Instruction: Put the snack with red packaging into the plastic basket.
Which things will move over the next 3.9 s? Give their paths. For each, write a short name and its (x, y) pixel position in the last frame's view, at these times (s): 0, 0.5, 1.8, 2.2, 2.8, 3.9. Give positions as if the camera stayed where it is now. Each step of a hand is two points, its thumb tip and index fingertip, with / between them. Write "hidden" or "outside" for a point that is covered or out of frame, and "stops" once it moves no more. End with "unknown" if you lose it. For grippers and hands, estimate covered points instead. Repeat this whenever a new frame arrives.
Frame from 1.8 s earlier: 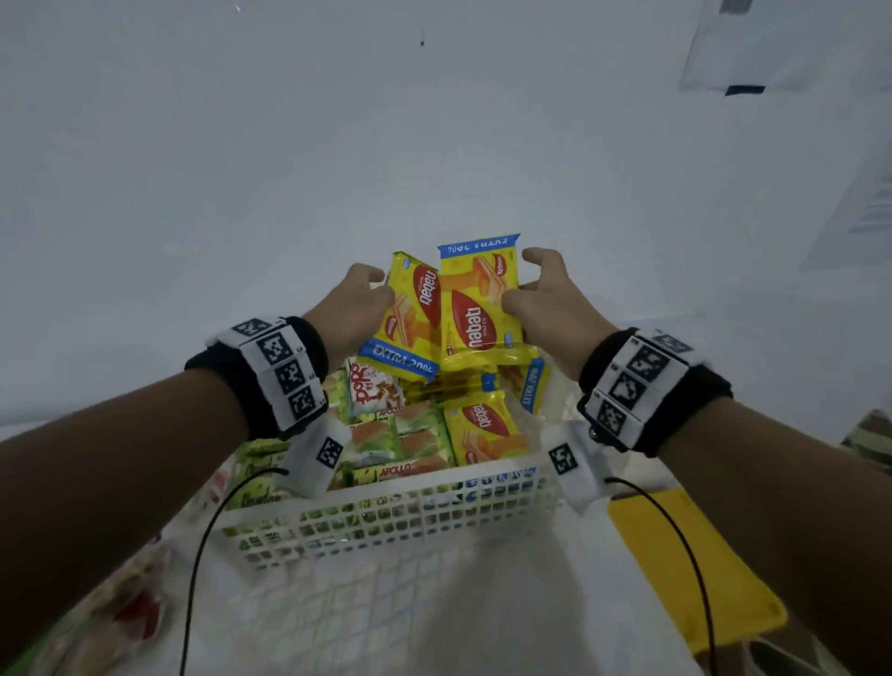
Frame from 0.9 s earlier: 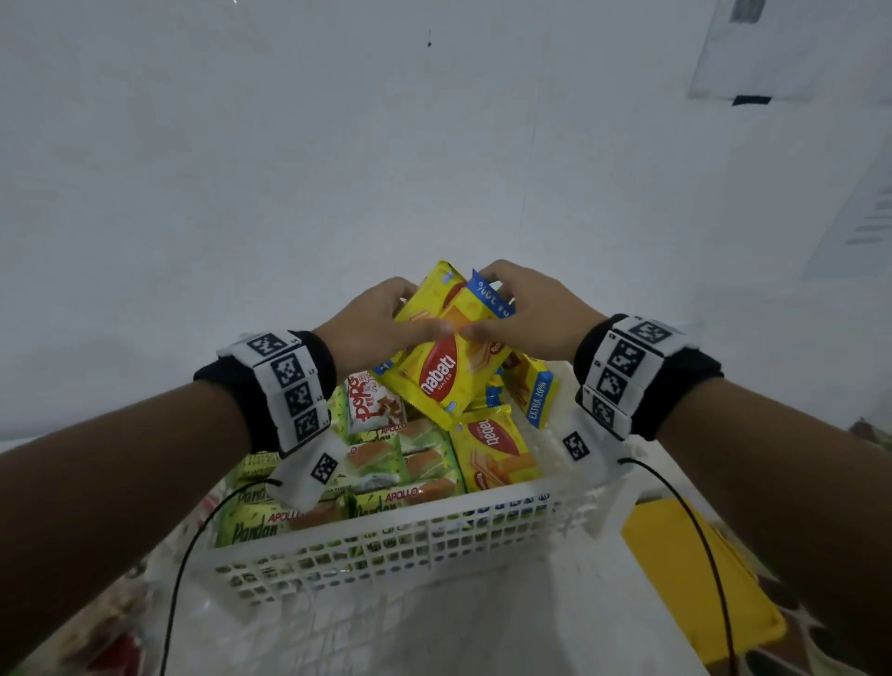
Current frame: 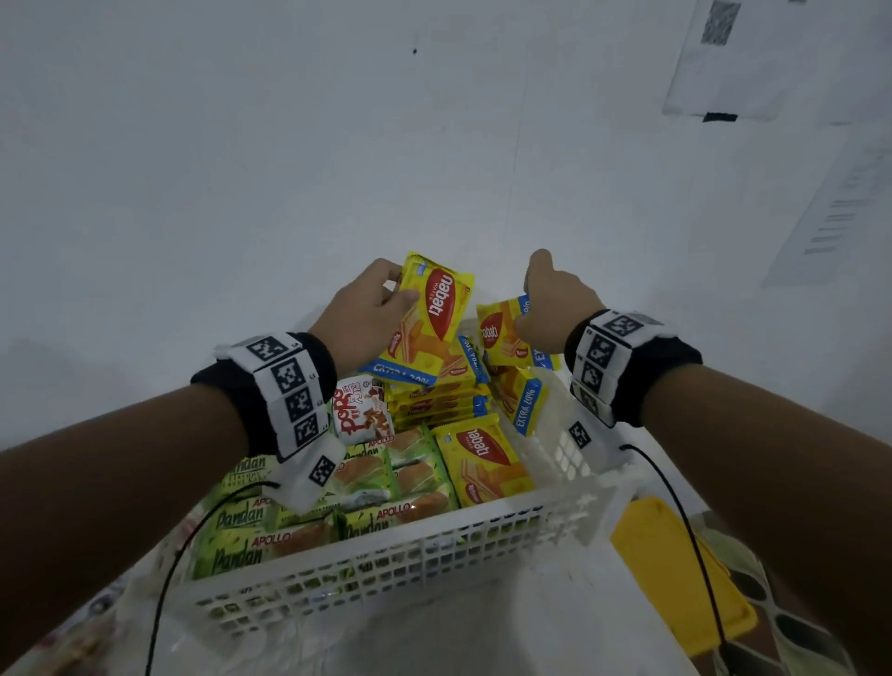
yellow Nabati wafer pack: (425, 319) (417, 331) (444, 349) (457, 364) (479, 445) (481, 456)
yellow Nabati wafer pack: (510, 333) (493, 353) (506, 383) stops
left hand: (413, 283)/(411, 288) (412, 295)/(410, 300) (424, 321)/(413, 315) (442, 362)/(417, 308) (428, 525)/(453, 490) (425, 527)/(444, 492)
right hand: (530, 313)/(535, 286) (503, 355)/(512, 334) (445, 308)/(453, 272) (449, 312)/(442, 304) (456, 395)/(459, 382) (430, 424)/(433, 410)

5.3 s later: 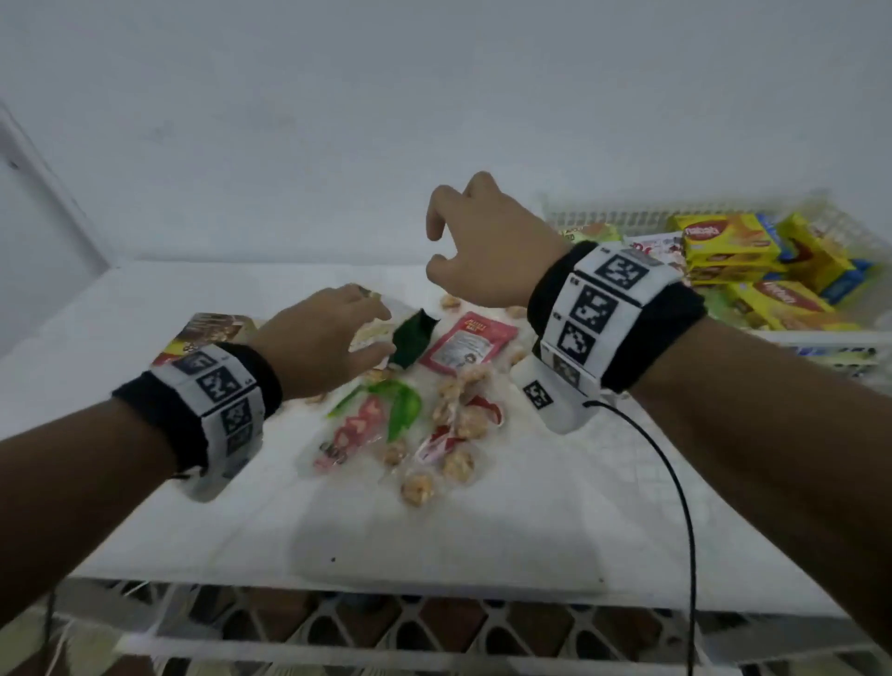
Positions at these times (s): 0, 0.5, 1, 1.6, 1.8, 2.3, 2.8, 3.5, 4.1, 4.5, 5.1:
red bouquet-shaped snack packet: (463, 428) (463, 428) (463, 428) (460, 429) (460, 423) (417, 393) (406, 341) (489, 274) (513, 263) (510, 264) (447, 259)
pink-red snack pouch: (470, 344) (470, 344) (470, 344) (470, 344) (470, 344) (470, 344) (470, 344) (484, 337) (494, 331) (485, 331) (439, 254)
left hand: (397, 347)/(386, 323) (377, 430)/(386, 400) (417, 456)/(420, 430) (457, 436)/(418, 432) (447, 434)/(430, 425) (393, 412)/(382, 416) (398, 365)/(402, 346) (455, 331)/(451, 342) (497, 346)/(474, 326) (476, 344)/(471, 336) (422, 245)/(420, 252)
right hand: (436, 256)/(440, 235) (422, 429)/(430, 385) (442, 421)/(436, 382) (473, 403)/(450, 381) (476, 401)/(451, 385) (474, 397)/(455, 394) (412, 332)/(424, 354) (494, 271)/(498, 277) (520, 255)/(522, 256) (521, 257)/(523, 260) (456, 247)/(462, 253)

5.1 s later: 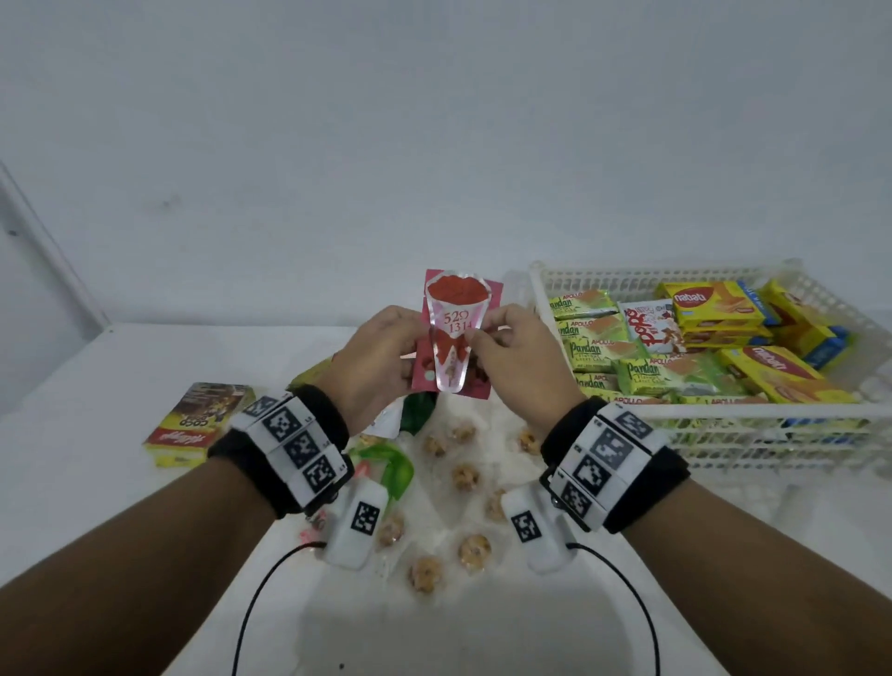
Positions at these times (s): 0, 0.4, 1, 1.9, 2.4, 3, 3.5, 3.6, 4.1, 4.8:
red bouquet-shaped snack packet: (454, 328) (458, 311) (571, 263) (586, 263) (576, 266) (591, 271) (624, 274) (629, 292) (611, 358) (604, 370)
pink-red snack pouch: (457, 334) (464, 323) (670, 270) (673, 267) (637, 279) (665, 293) (665, 293) (665, 293) (665, 293) (614, 310)
left hand: (438, 324)/(435, 329) (453, 317)/(441, 311) (563, 268)/(549, 276) (588, 264)/(558, 265) (577, 267)/(554, 268) (588, 274)/(568, 275) (597, 279)/(567, 255) (583, 290)/(546, 266) (578, 308)/(544, 287) (568, 314)/(538, 294)
right hand: (470, 324)/(475, 329) (478, 302)/(483, 315) (619, 271)/(622, 259) (619, 280)/(624, 277) (603, 300)/(597, 296) (611, 260)/(606, 264) (639, 257)/(636, 255) (642, 273)/(640, 270) (624, 331)/(621, 322) (604, 322)/(604, 314)

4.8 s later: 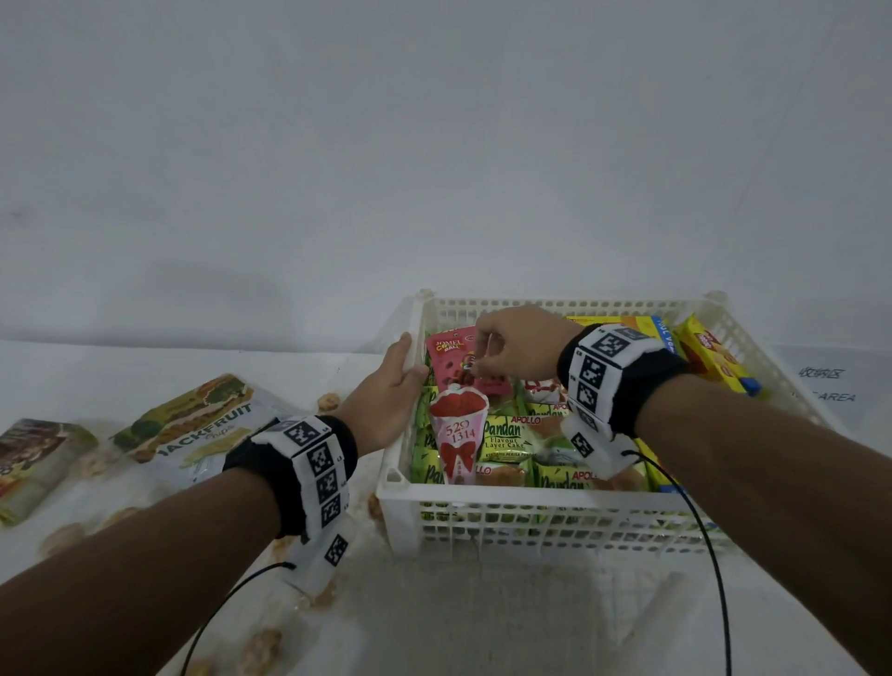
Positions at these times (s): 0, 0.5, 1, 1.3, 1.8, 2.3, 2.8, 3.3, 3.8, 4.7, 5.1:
clear candy packet with green top: (193, 553) (193, 553) (193, 553) (193, 553) (193, 553) (205, 534) (196, 537) (187, 542) (186, 547) (149, 559) (109, 471)
round biscuit in clear wrapper: (174, 616) (174, 616) (174, 616) (174, 616) (174, 616) (174, 616) (191, 609) (214, 599) (236, 589) stops
round biscuit in clear wrapper: outside outside outside outside outside outside (224, 662) (260, 638) (294, 616) stops
left hand: (426, 360)/(407, 331) (425, 361)/(408, 332) (431, 348)/(403, 318) (352, 362)/(341, 337) (137, 496)/(138, 470) (108, 635)/(140, 590) (114, 632)/(126, 599) (114, 626)/(121, 610) (124, 615)/(107, 553) (70, 591)/(104, 524) (35, 528)/(72, 492)
right hand: (471, 369)/(478, 358) (468, 381)/(457, 354) (456, 309)/(462, 304) (374, 296)/(385, 288) (123, 401)/(153, 401) outside/(143, 593) (223, 615)/(184, 577) (177, 641)/(160, 623) (179, 568)/(192, 545) (117, 543)/(184, 492) (114, 485)/(172, 447)

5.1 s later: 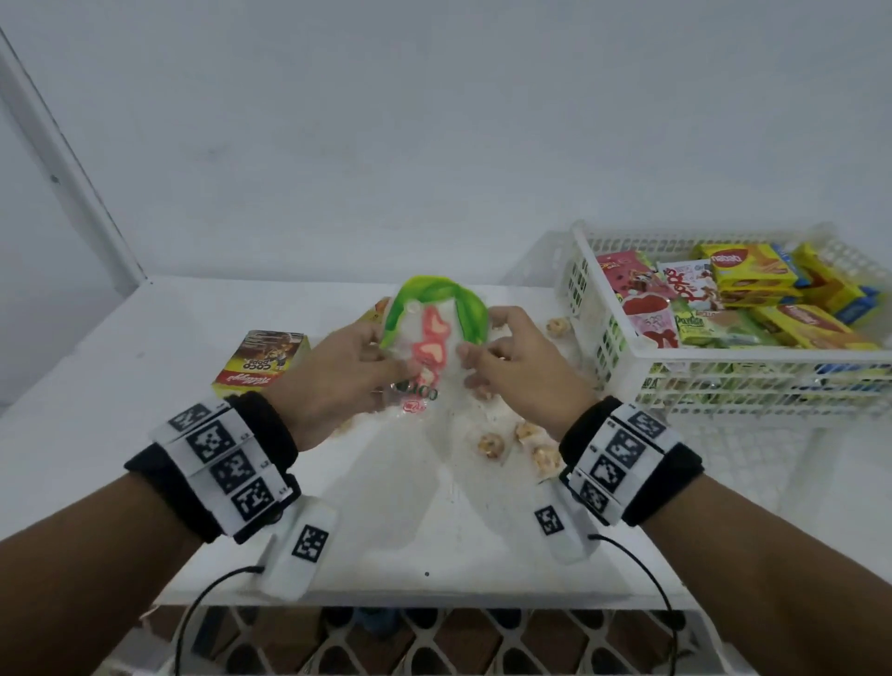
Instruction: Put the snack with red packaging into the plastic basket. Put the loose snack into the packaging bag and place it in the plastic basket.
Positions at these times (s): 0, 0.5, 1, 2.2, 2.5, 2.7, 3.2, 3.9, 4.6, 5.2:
clear candy packet with green top: (431, 339) (612, 273) (788, 271) (792, 317) (796, 325) (784, 326) (784, 326) (791, 319) stops
small Coco Pops cereal box: (262, 362) (262, 362) (262, 362) (262, 362) (262, 362) (262, 362) (262, 362) (262, 362) (274, 362) (358, 320)
left hand: (420, 367)/(418, 349) (593, 286)/(569, 282) (793, 349)/(791, 319) (843, 357)/(840, 344) (841, 357)/(838, 345) (841, 357)/(839, 347) (843, 357)/(841, 344) (691, 293)/(661, 305) (295, 381)/(266, 344) (352, 310)/(317, 272)
right hand: (459, 341)/(476, 321) (642, 284)/(664, 272) (850, 269)/(875, 255) (872, 318)/(868, 287) (847, 326)/(828, 296) (837, 335)/(819, 316) (841, 334)/(824, 316) (707, 276)/(709, 286) (372, 387)/(368, 353) (366, 297)/(394, 251)

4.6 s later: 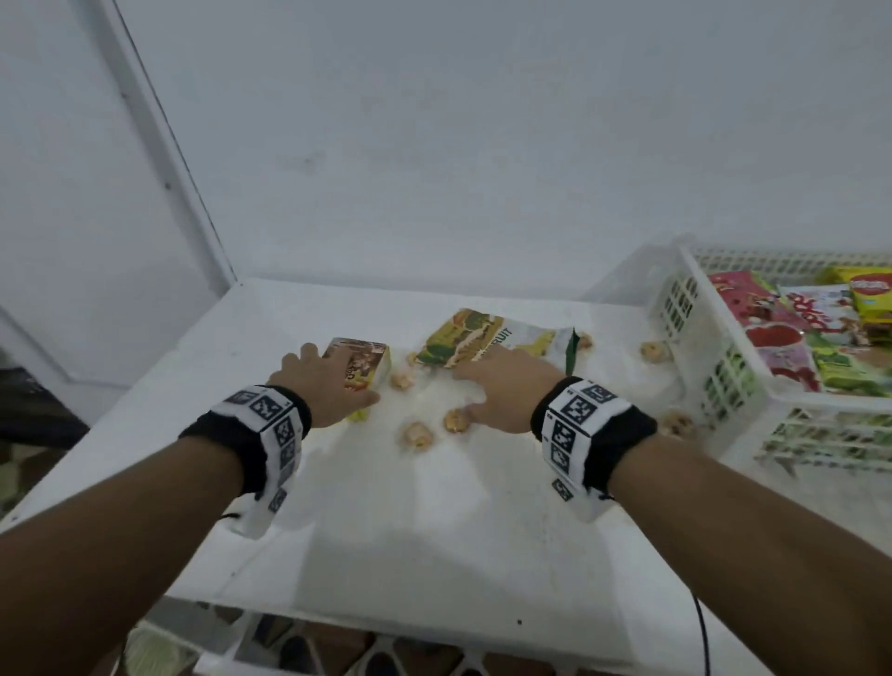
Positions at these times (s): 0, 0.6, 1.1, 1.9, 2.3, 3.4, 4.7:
small Coco Pops cereal box: (354, 371) (444, 332) (751, 283) outside outside outside outside
left hand: (377, 394)/(349, 353) (451, 329)/(410, 286) (655, 282)/(627, 288) outside outside outside (511, 398)/(501, 346)
right hand: (457, 407)/(451, 370) (461, 314)/(490, 266) (745, 278)/(776, 243) outside outside outside (565, 456)/(558, 392)

